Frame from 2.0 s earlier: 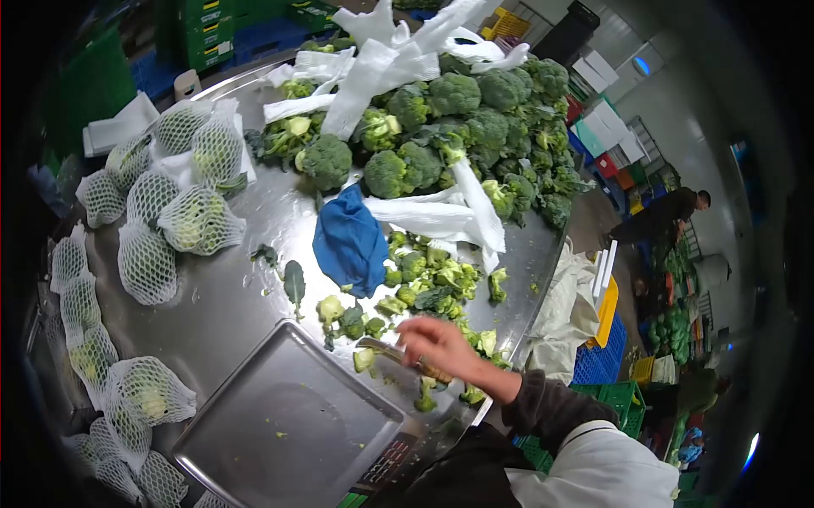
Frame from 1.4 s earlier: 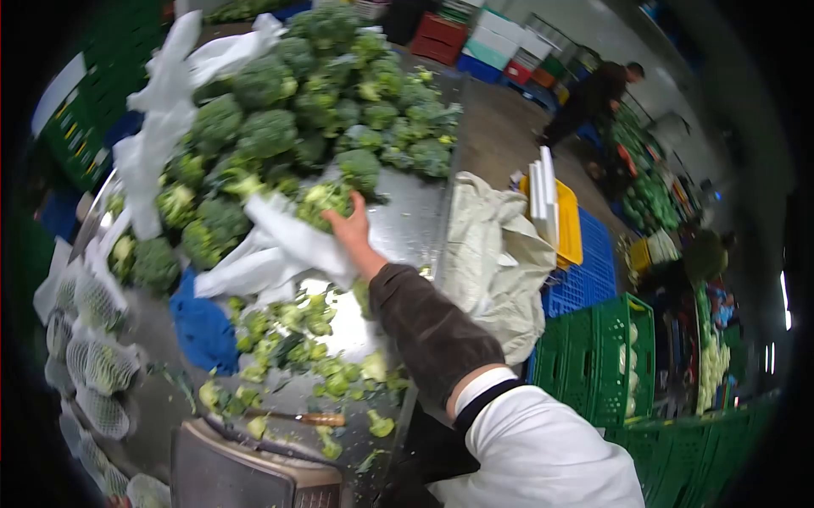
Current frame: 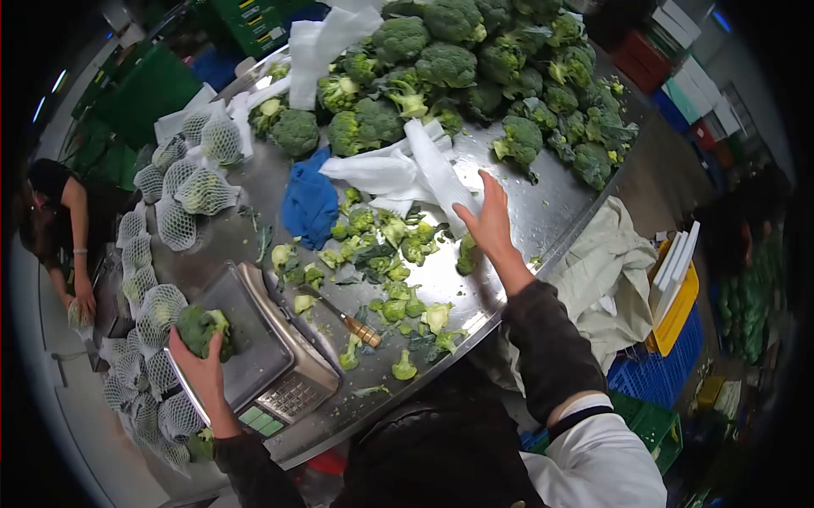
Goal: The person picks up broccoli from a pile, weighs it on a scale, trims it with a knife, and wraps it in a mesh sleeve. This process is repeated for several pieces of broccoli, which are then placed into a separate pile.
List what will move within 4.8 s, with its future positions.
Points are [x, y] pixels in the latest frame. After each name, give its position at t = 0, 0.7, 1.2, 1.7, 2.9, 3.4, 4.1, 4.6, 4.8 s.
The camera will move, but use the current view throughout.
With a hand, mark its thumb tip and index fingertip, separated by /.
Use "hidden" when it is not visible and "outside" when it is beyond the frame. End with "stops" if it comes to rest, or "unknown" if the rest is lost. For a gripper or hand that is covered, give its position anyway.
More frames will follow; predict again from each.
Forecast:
broccoli head: [203, 330] [201, 329] [201, 329] [201, 329] [261, 406] [238, 418] [161, 347] [93, 318] [92, 318]
white foam mesh sleeve: [439, 171] [353, 340] [352, 383] [321, 345] [260, 413] [239, 424] [158, 342] [93, 317] [92, 317]
left hand: [212, 337]/[173, 325] [323, 337]/[308, 317] [309, 365]/[309, 348] [266, 386]/[263, 387] [214, 396]/[238, 378] [204, 405]/[206, 396] [152, 370]/[152, 351] [86, 328]/[89, 329] [87, 336]/[88, 338]
right hand: [464, 203]/[483, 174] [357, 351]/[345, 320] [303, 341]/[294, 321] [288, 328]/[276, 329] [232, 369]/[232, 383] [259, 367]/[260, 362] [166, 365]/[163, 314] [240, 310]/[241, 299] [243, 302]/[246, 292]

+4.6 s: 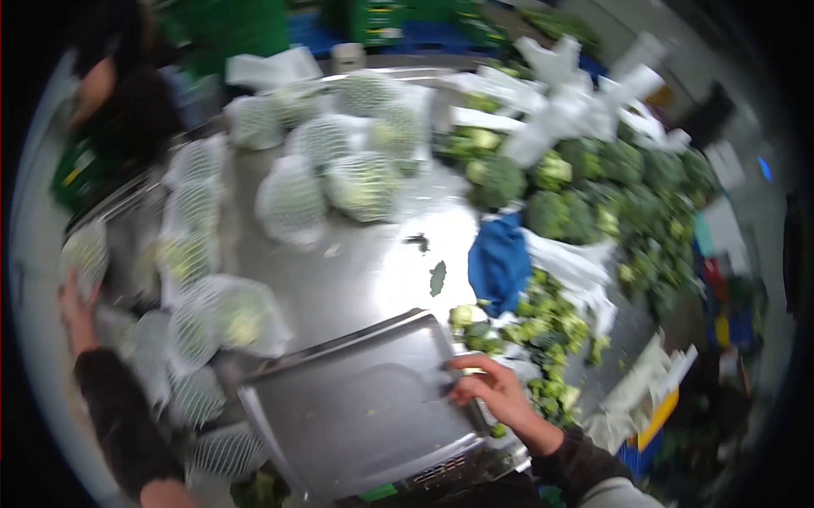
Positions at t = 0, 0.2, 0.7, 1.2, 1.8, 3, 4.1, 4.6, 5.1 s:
broccoli head: [497, 182] [497, 182] [501, 178] [471, 268] [375, 429] [413, 434] [413, 434] [440, 501] [476, 505]
white foam mesh sleeve: hidden hidden hidden [602, 260] [597, 274] [578, 449] [500, 495] outside outside
left hand: [70, 268]/[73, 269] [66, 273]/[67, 273] [71, 292]/[67, 290] [464, 369]/[459, 335] [405, 448]/[353, 439] [574, 421]/[560, 404] [455, 484]/[453, 472] outside/[396, 483] outside/[446, 491]
right hand: [464, 384]/[456, 368] [474, 376]/[468, 362] [507, 198]/[533, 163] [524, 283]/[500, 253] [601, 286]/[612, 271] [580, 411]/[579, 384] [507, 454]/[485, 461] [517, 500]/[494, 490] [499, 458]/[481, 453]

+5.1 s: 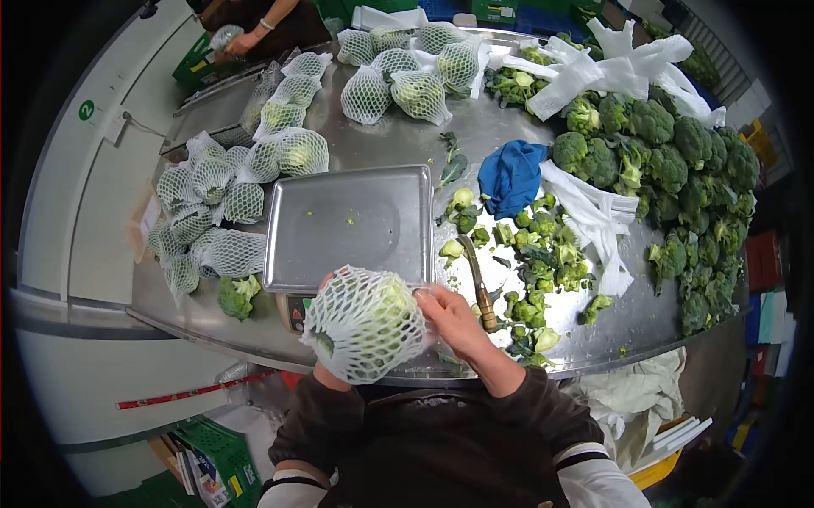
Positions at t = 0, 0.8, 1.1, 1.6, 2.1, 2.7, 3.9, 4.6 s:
broccoli head: [369, 320] [241, 146] [197, 98] stops
white foam mesh sleeve: [364, 325] [247, 146] [199, 99] stops
broccoli head: [568, 151] [568, 151] [568, 151] [566, 146] [573, 157] [357, 226] [345, 242] [363, 249]
white foam mesh sleeve: hidden hidden hidden hidden hidden [567, 193] [325, 302] [321, 281]
left hand: [327, 293]/[352, 282] [228, 162]/[234, 152] [194, 107]/[195, 105] [179, 126]/[176, 125] [324, 138]/[319, 103] [369, 249]/[336, 197] [340, 286]/[334, 271] [349, 260]/[350, 222]
right hand: [419, 296]/[412, 296] [332, 184]/[342, 152] [430, 186]/[429, 185] [553, 142]/[571, 120] [559, 160]/[592, 146] [549, 216]/[568, 194] [495, 289]/[503, 272] [477, 304]/[487, 296]

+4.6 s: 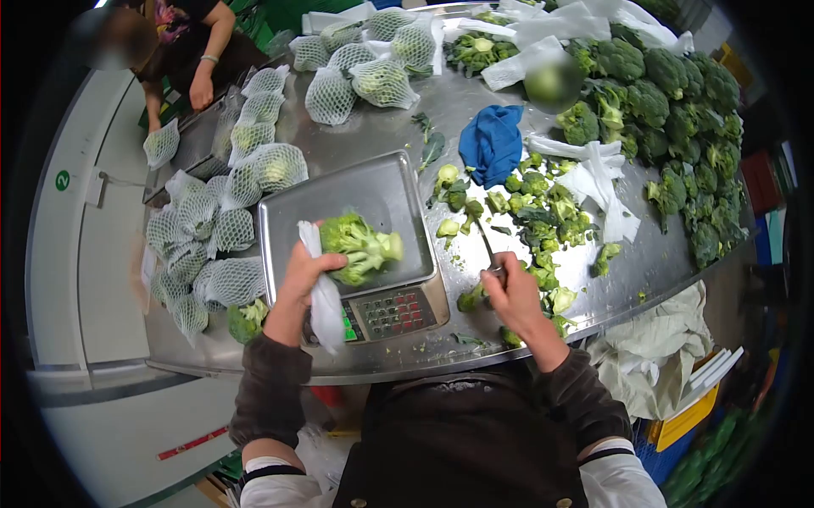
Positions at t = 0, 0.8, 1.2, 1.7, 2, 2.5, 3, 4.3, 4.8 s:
broccoli head: [356, 248] [466, 246] [479, 266] [491, 273] [490, 261] [504, 246] [530, 234] [494, 265] [497, 261]
white foam mesh sleeve: [322, 290] [427, 297] [436, 305] [446, 296] [446, 282] [486, 243] [519, 258] [487, 330] [484, 271]
knife with wooden handle: [491, 254] [534, 269] [523, 279] [568, 272] [536, 289] [536, 288] [543, 269] [581, 256] [583, 275]
left hand: [344, 262]/[338, 224] [463, 253]/[454, 226] [486, 266]/[477, 245] [496, 265]/[486, 242] [498, 263]/[472, 224] [502, 271]/[492, 215] [513, 264]/[527, 215] [481, 276]/[493, 234] [493, 278]/[488, 242]
right hand: [483, 278]/[492, 268] [549, 290]/[559, 285] [553, 289]/[560, 280] [570, 293]/[574, 282] [565, 302]/[573, 294] [564, 303]/[572, 295] [574, 287]/[576, 283] [588, 271]/[594, 268] [651, 231]/[666, 224]

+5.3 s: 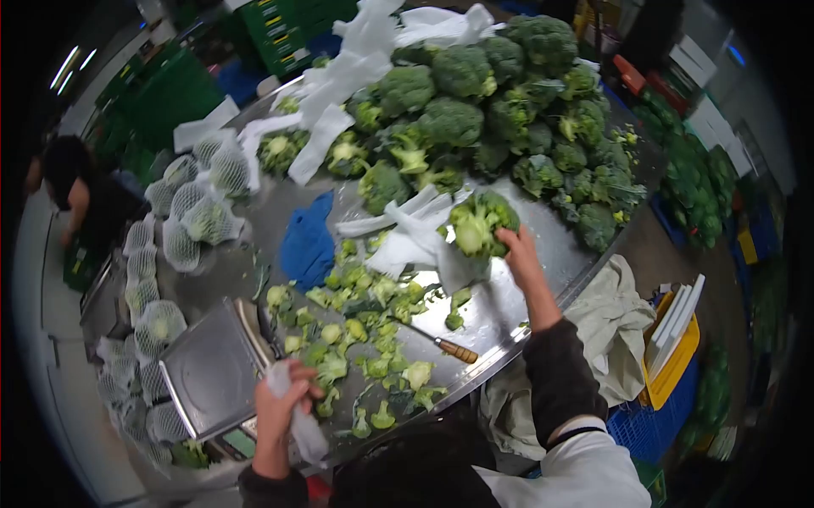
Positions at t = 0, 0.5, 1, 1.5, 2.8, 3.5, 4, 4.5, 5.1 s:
white foam mesh sleeve: [296, 413] [234, 438] [207, 420] [296, 399] [249, 417] [226, 444] [197, 437] [153, 387] [90, 304]
broccoli head: [481, 225] [240, 384] [200, 367] [200, 367] [200, 367] [233, 443] [193, 432] [151, 391] [90, 304]
left hand: [305, 382]/[297, 360] [226, 401]/[211, 375] [224, 416]/[179, 393] [297, 402]/[298, 387] [239, 420]/[247, 417] [200, 423]/[214, 414] [169, 440]/[167, 416] [158, 413]/[154, 387] [86, 314]/[86, 317]
right hand: [493, 235]/[494, 218] [277, 369]/[277, 337] [262, 422]/[249, 390] [310, 381]/[299, 357] [225, 392]/[225, 388] [212, 404]/[212, 416] [214, 400]/[214, 399] [154, 404]/[155, 360] [246, 331]/[253, 325]

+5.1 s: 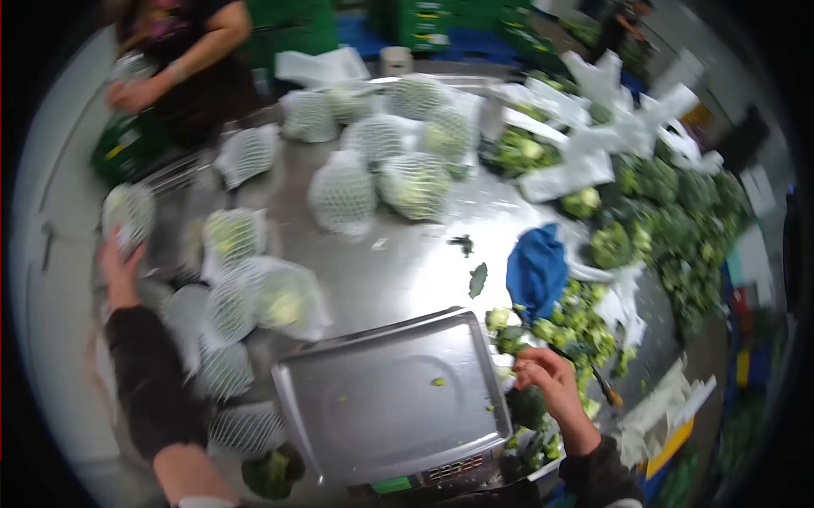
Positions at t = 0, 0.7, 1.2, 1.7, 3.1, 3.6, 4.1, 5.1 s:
broccoli head: [610, 244] [608, 244] [562, 348] [434, 432] [424, 424] [424, 424] [402, 439] [528, 483]
white foam mesh sleeve: [629, 308] [629, 308] [629, 308] [626, 302] [599, 417] outside [390, 415] [505, 475]
left hand: [118, 229]/[114, 230] [174, 273]/[162, 255] [547, 393]/[524, 333] [450, 457]/[428, 440] [564, 441]/[557, 424] [476, 493]/[489, 477] [345, 444]/[362, 418] [484, 468]/[499, 459]
right hand: [527, 366]/[519, 357] [603, 263]/[617, 230] [591, 381]/[609, 315] [636, 315]/[651, 300] [568, 439]/[567, 429] [521, 482]/[500, 489] [452, 397]/[440, 380] [560, 434]/[512, 445]

